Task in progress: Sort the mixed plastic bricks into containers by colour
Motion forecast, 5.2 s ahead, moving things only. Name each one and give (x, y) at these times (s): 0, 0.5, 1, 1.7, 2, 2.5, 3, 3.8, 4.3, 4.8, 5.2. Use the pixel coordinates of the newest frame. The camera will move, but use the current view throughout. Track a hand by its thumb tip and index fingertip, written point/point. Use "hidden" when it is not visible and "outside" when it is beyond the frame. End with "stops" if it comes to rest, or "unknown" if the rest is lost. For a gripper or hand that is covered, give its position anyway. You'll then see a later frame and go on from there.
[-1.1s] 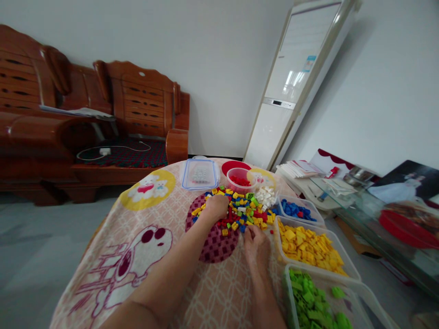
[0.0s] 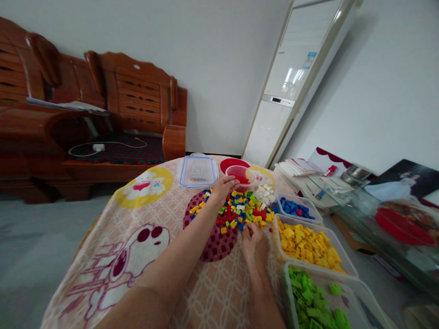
small red brick: hidden hidden hidden (232, 200) (242, 186) hidden hidden hidden hidden hidden hidden
small red brick: hidden hidden hidden hidden hidden hidden hidden hidden hidden (228, 218) (228, 209)
left hand: (235, 182)/(236, 178) (201, 178)/(204, 175) (206, 180)/(211, 178) (212, 182)/(217, 180) (214, 184)/(219, 182) (216, 186)/(221, 185) stops
right hand: (247, 228)/(243, 227) (249, 225)/(244, 222) (232, 208)/(230, 209) (233, 200)/(232, 202) (243, 187)/(244, 183) (254, 188)/(256, 183) (266, 205)/(263, 208) (249, 183)/(251, 180) (238, 192)/(236, 195) (232, 221)/(228, 220) (229, 210)/(227, 214)

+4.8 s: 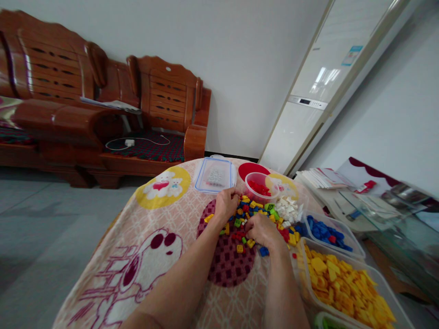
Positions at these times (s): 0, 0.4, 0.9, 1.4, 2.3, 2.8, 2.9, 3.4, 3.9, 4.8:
small red brick: (246, 232) (246, 222) (265, 197) hidden hidden hidden hidden hidden hidden hidden
small red brick: hidden hidden hidden hidden (243, 217) (254, 204) (263, 199) hidden hidden hidden
small red brick: hidden hidden hidden hidden hidden (236, 236) (236, 236) (236, 236) (237, 235) (246, 216)
right hand: (250, 236)/(245, 234) (247, 223)/(245, 227) (268, 197)/(272, 190) (268, 198)/(273, 188) (245, 225)/(239, 224) (259, 202)/(260, 199) (264, 200)/(267, 197) (269, 198)/(271, 189) (239, 234)/(242, 233) (245, 220)/(245, 230)

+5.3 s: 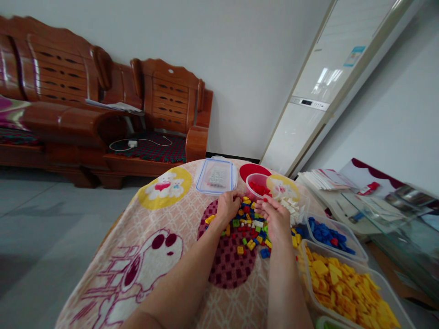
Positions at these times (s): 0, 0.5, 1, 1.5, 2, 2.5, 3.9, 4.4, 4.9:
right hand: (263, 202)/(264, 196) (262, 202)/(259, 197) (242, 225)/(240, 230) (239, 226)/(239, 230) (267, 202)/(268, 200) (267, 202)/(265, 200) (271, 198)/(271, 194) (238, 224)/(239, 228) (239, 235)/(234, 233)

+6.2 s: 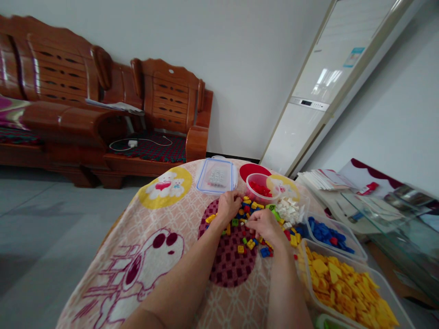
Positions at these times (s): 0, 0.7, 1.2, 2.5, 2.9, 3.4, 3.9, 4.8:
small red brick: hidden hidden hidden hidden hidden (249, 226) (265, 195) hidden
right hand: (246, 223)/(248, 228) (244, 220)/(241, 221) (270, 199)/(272, 192) (250, 217)/(248, 224) (253, 223)/(250, 227) (254, 229)/(249, 229) (265, 200)/(267, 193) (249, 224)/(247, 229)

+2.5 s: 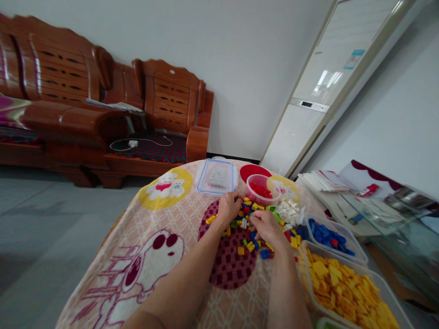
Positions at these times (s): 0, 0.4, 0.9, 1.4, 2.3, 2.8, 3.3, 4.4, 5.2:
small red brick: hidden hidden (249, 227) (266, 196) hidden hidden hidden hidden hidden
right hand: (250, 218)/(248, 225) (253, 224)/(251, 229) (254, 231)/(249, 231) (266, 201)/(267, 195) (249, 226)/(248, 230) (248, 228)/(246, 231) (263, 204)/(265, 201) (251, 229)/(248, 229) (268, 201)/(271, 193)

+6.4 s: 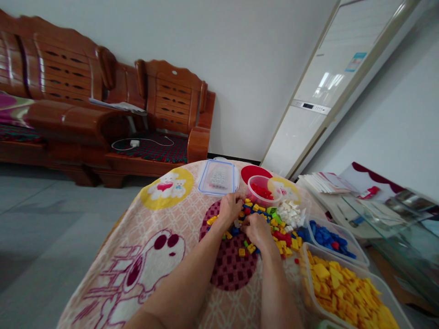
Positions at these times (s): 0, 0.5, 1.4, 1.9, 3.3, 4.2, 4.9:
small red brick: (242, 228) (265, 197) hidden hidden hidden hidden hidden
right hand: (245, 228)/(242, 229) (265, 203)/(268, 198) (250, 243)/(249, 241) (250, 240)/(247, 241) (248, 234)/(250, 246) (238, 247)/(233, 245) (244, 241)/(242, 241)

